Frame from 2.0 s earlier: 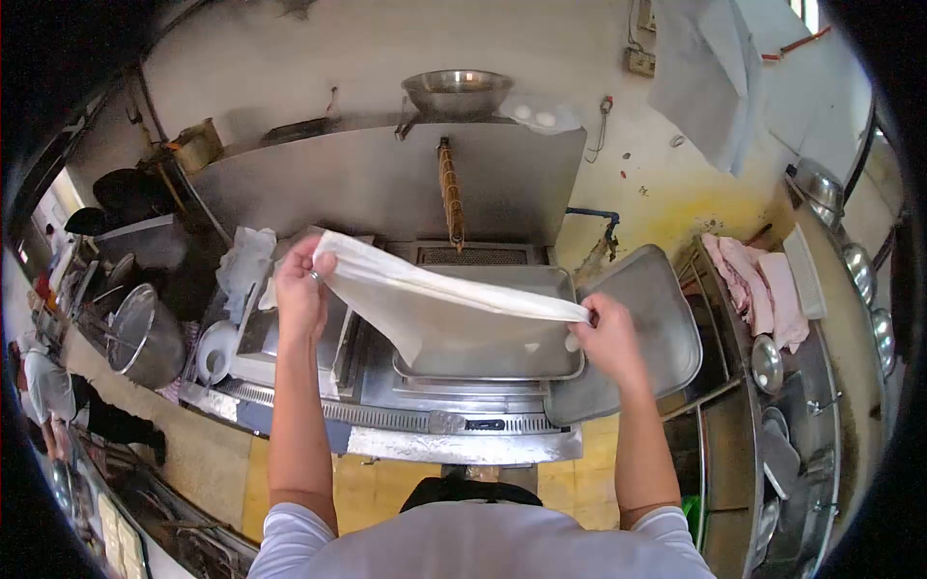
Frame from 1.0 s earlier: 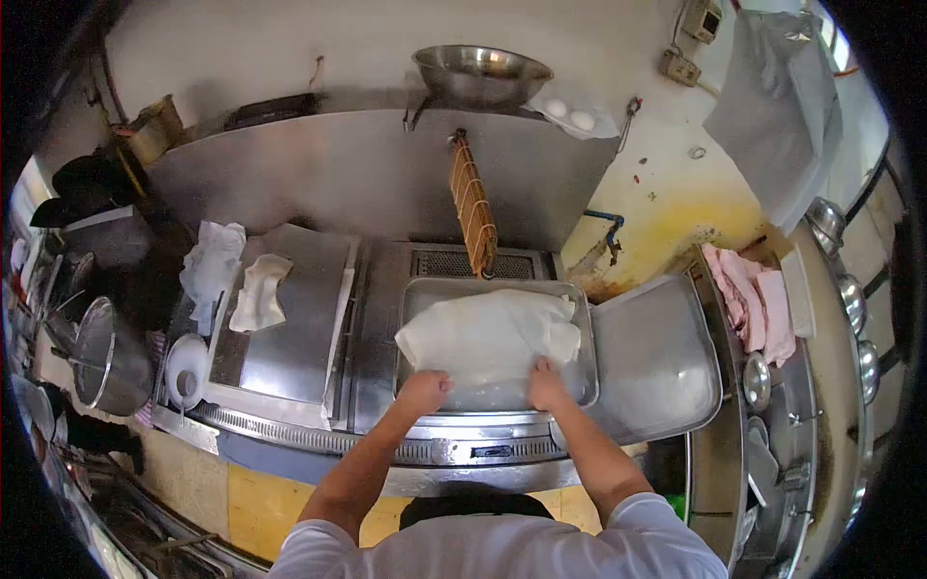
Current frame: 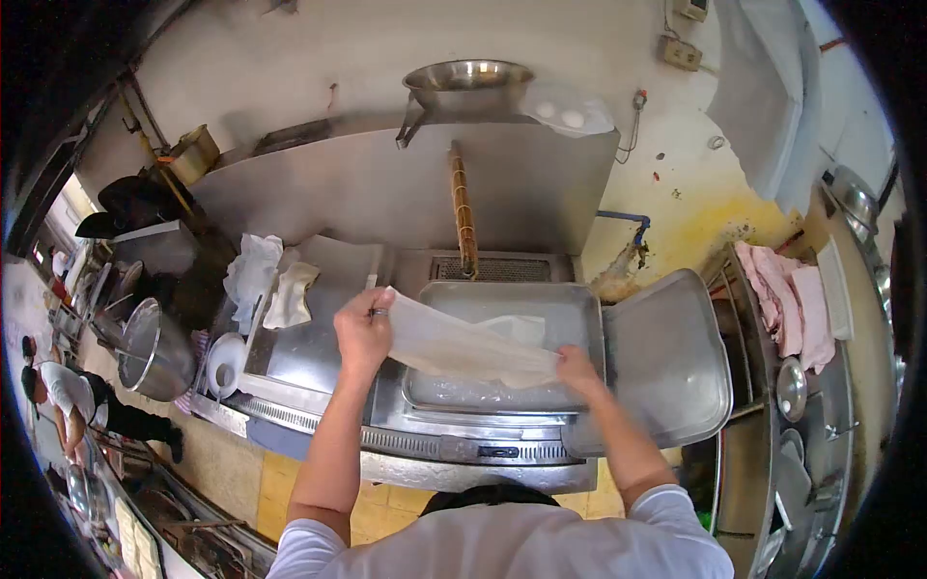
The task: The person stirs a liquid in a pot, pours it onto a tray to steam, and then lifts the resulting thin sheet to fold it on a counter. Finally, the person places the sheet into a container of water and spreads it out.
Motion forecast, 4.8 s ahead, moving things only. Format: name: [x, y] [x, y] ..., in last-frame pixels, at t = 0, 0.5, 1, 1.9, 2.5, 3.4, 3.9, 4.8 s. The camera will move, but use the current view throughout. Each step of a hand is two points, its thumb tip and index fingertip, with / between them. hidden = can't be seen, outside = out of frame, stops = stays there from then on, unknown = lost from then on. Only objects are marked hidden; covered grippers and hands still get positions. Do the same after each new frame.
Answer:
thin white cloth sheet: [471, 349] [469, 357] [472, 360] [491, 365] [496, 369] [493, 383] [473, 386] [484, 387]
left hand: [382, 314]/[395, 296] [376, 310]/[385, 292] [390, 334]/[394, 323] [463, 346]/[478, 331] [417, 338]/[406, 332] [449, 342]/[453, 336] [429, 360]/[423, 359] [456, 344]/[461, 337]
right hand: [556, 360]/[553, 357] [562, 369]/[563, 360] [557, 368]/[555, 366] [508, 351]/[507, 340] [572, 342]/[572, 342] [539, 367]/[537, 356] [549, 383]/[552, 377] [535, 369]/[530, 363]

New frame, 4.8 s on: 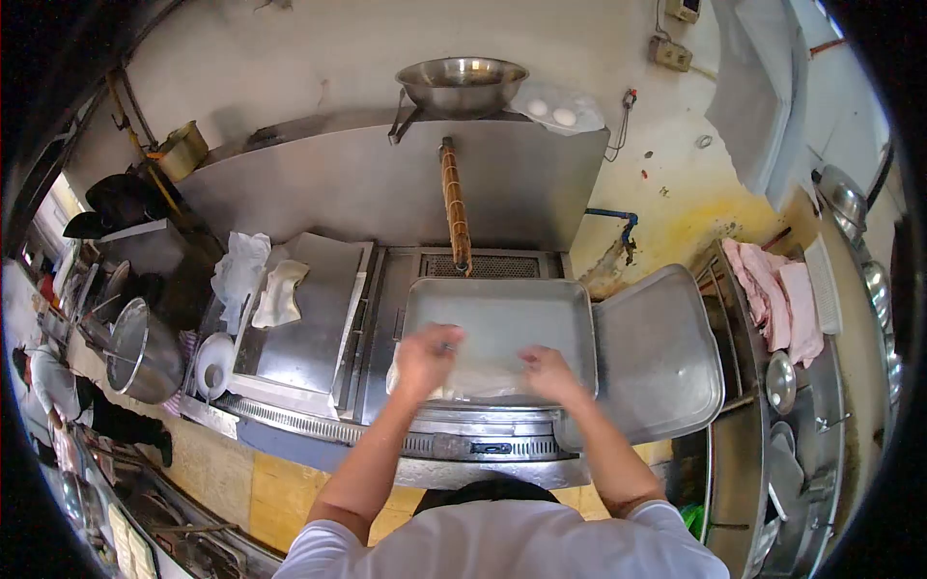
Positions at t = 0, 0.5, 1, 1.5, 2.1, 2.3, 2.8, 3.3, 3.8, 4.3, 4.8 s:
thin white cloth sheet: [478, 382] [466, 374] [469, 374] [467, 377] [466, 335] [482, 359] [472, 374] [504, 385] [497, 394] [482, 396] [489, 392]
left hand: [450, 340]/[455, 332] [437, 380]/[428, 376] [470, 329]/[475, 320] [448, 348]/[442, 335] [448, 262]/[453, 247] [461, 285]/[459, 276] [412, 334]/[409, 330] [484, 336]/[494, 323] [473, 348]/[485, 331] [460, 346]/[471, 332] [485, 342]/[485, 339]
right hand: [528, 364]/[523, 358] [532, 381]/[533, 377] [495, 370]/[491, 368] [514, 344]/[516, 345] [511, 344]/[504, 342] [533, 342]/[529, 336] [548, 370]/[549, 367] [495, 335]/[488, 328] [496, 345]/[487, 337] [488, 351]/[480, 343] [491, 354]/[487, 349]

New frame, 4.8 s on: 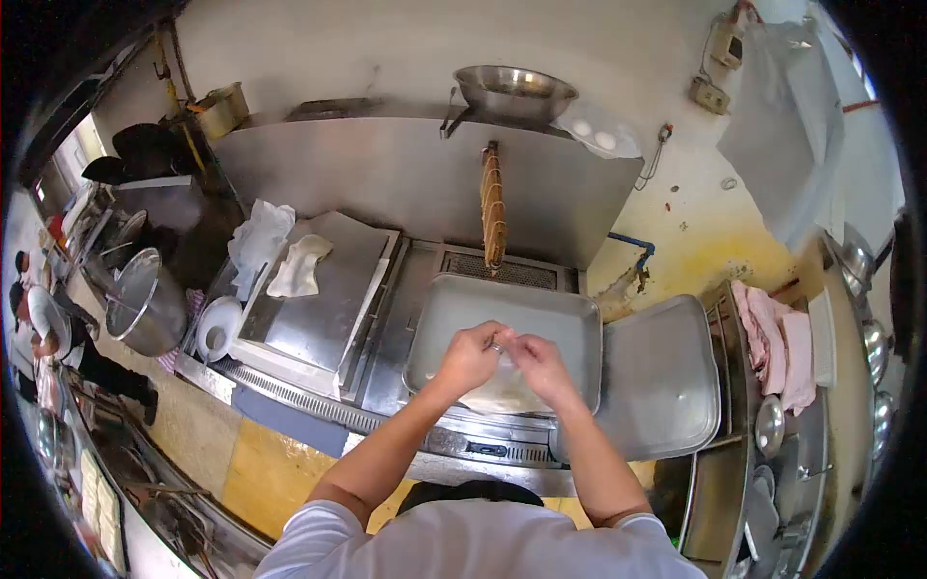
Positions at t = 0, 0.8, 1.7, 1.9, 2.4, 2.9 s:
thin white cloth sheet: [501, 389] [530, 338] [510, 334] [504, 342] stops
left hand: [508, 340]/[508, 337] [364, 282]/[355, 280] [440, 344]/[441, 343] [426, 360]/[428, 359] [429, 390]/[428, 384] [415, 470]/[408, 463]
right hand: [511, 352]/[507, 347] [704, 326]/[701, 328] [568, 385]/[572, 377] [572, 396]/[575, 392] [485, 423]/[498, 410] [448, 440]/[454, 435]

